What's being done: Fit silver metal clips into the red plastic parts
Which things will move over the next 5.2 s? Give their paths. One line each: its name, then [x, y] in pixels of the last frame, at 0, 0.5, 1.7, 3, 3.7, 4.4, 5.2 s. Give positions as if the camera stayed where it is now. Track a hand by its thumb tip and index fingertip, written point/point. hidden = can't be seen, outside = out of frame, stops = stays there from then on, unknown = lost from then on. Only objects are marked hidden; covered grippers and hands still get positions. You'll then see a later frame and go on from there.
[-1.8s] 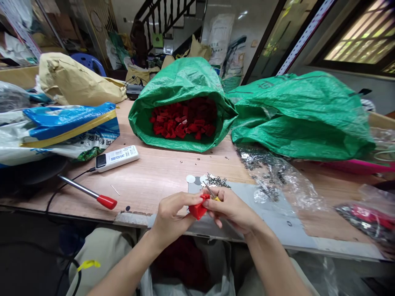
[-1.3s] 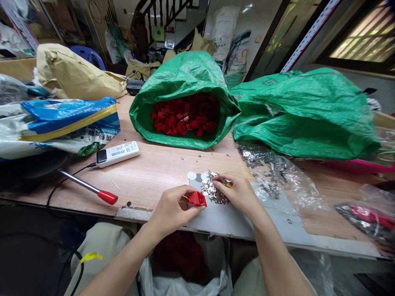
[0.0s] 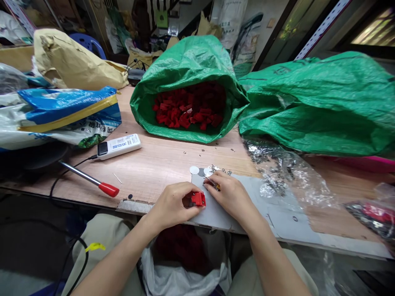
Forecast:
small yellow-handled tool: [214, 184] [218, 194] [222, 197] [222, 198] [219, 204] stops
silver metal clip: hidden [205, 192] [205, 199] [205, 200] [207, 202] stops
right hand: [207, 183]/[206, 186] [206, 192]/[215, 202] [208, 193]/[215, 206] [211, 197]/[211, 200] [213, 204]/[212, 205] [213, 203]/[214, 208] [213, 202]/[214, 208]

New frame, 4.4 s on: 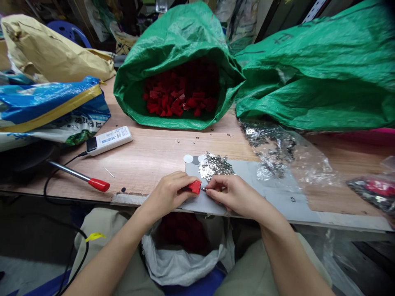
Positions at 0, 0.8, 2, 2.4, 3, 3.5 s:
red plastic part: [194, 187] [195, 187] [194, 187] [194, 186] [195, 188] [186, 175]
left hand: [196, 192]/[199, 189] [197, 192]/[200, 189] [198, 193]/[200, 189] [195, 192]/[199, 190] [196, 191]/[200, 189] [190, 176]/[182, 169]
right hand: [207, 190]/[209, 195] [208, 189]/[209, 195] [205, 190]/[207, 193] [205, 192]/[207, 194] [207, 191]/[209, 197] [204, 181]/[199, 172]

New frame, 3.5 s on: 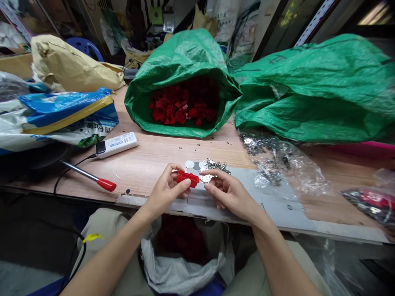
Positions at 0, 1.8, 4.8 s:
left hand: [191, 180]/[184, 173] [195, 224]/[210, 215] [190, 168]/[188, 160]
right hand: [204, 185]/[199, 176] [178, 119]/[181, 119] unknown

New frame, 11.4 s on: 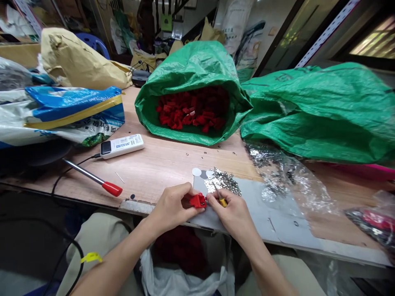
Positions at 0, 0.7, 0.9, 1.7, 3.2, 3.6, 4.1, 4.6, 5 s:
red plastic part: [197, 201] [198, 202] [198, 202] [201, 203] [201, 203] [202, 205] [201, 196] [197, 190] [210, 207]
small yellow-handled tool: [221, 199] [223, 201] [217, 201] [221, 210] [224, 214] [222, 214] [224, 203] [223, 207] hidden
silver metal clip: [206, 199] [205, 200] [203, 204] [208, 207] [209, 207] [208, 208] [207, 202] hidden hidden
left hand: [203, 209]/[199, 201] [200, 209]/[199, 201] [200, 210]/[200, 201] [200, 210]/[206, 200] [201, 210]/[205, 201] [201, 209]/[205, 201] [203, 204]/[200, 188] [195, 180]/[202, 190] [206, 199]/[205, 210]
right hand: [208, 194]/[212, 204] [208, 195]/[220, 211] [217, 198]/[214, 207] [215, 211]/[210, 209] [215, 210]/[212, 215] [214, 210]/[212, 216] [216, 202]/[212, 202] [211, 201]/[204, 187] [225, 180]/[222, 171]

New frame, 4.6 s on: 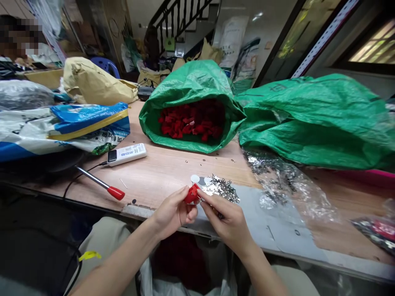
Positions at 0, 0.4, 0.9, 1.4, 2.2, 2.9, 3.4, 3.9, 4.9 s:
red plastic part: [192, 195] [203, 210] [183, 195] [175, 188] [180, 191] [198, 241] hidden hidden hidden
small yellow-handled tool: [215, 210] hidden hidden hidden hidden hidden hidden [216, 121] hidden
left hand: [191, 185]/[198, 195] [199, 202]/[199, 214] [183, 181]/[186, 196] [174, 177]/[176, 191] [177, 181]/[183, 193] [205, 232]/[200, 239] [213, 268]/[202, 261] [212, 279]/[221, 262] [190, 180]/[191, 180]
right hand: [205, 206]/[197, 191] [220, 186]/[217, 177] [218, 178]/[216, 171] [198, 190]/[194, 182] [192, 196]/[187, 188] [272, 200]/[249, 171] unknown

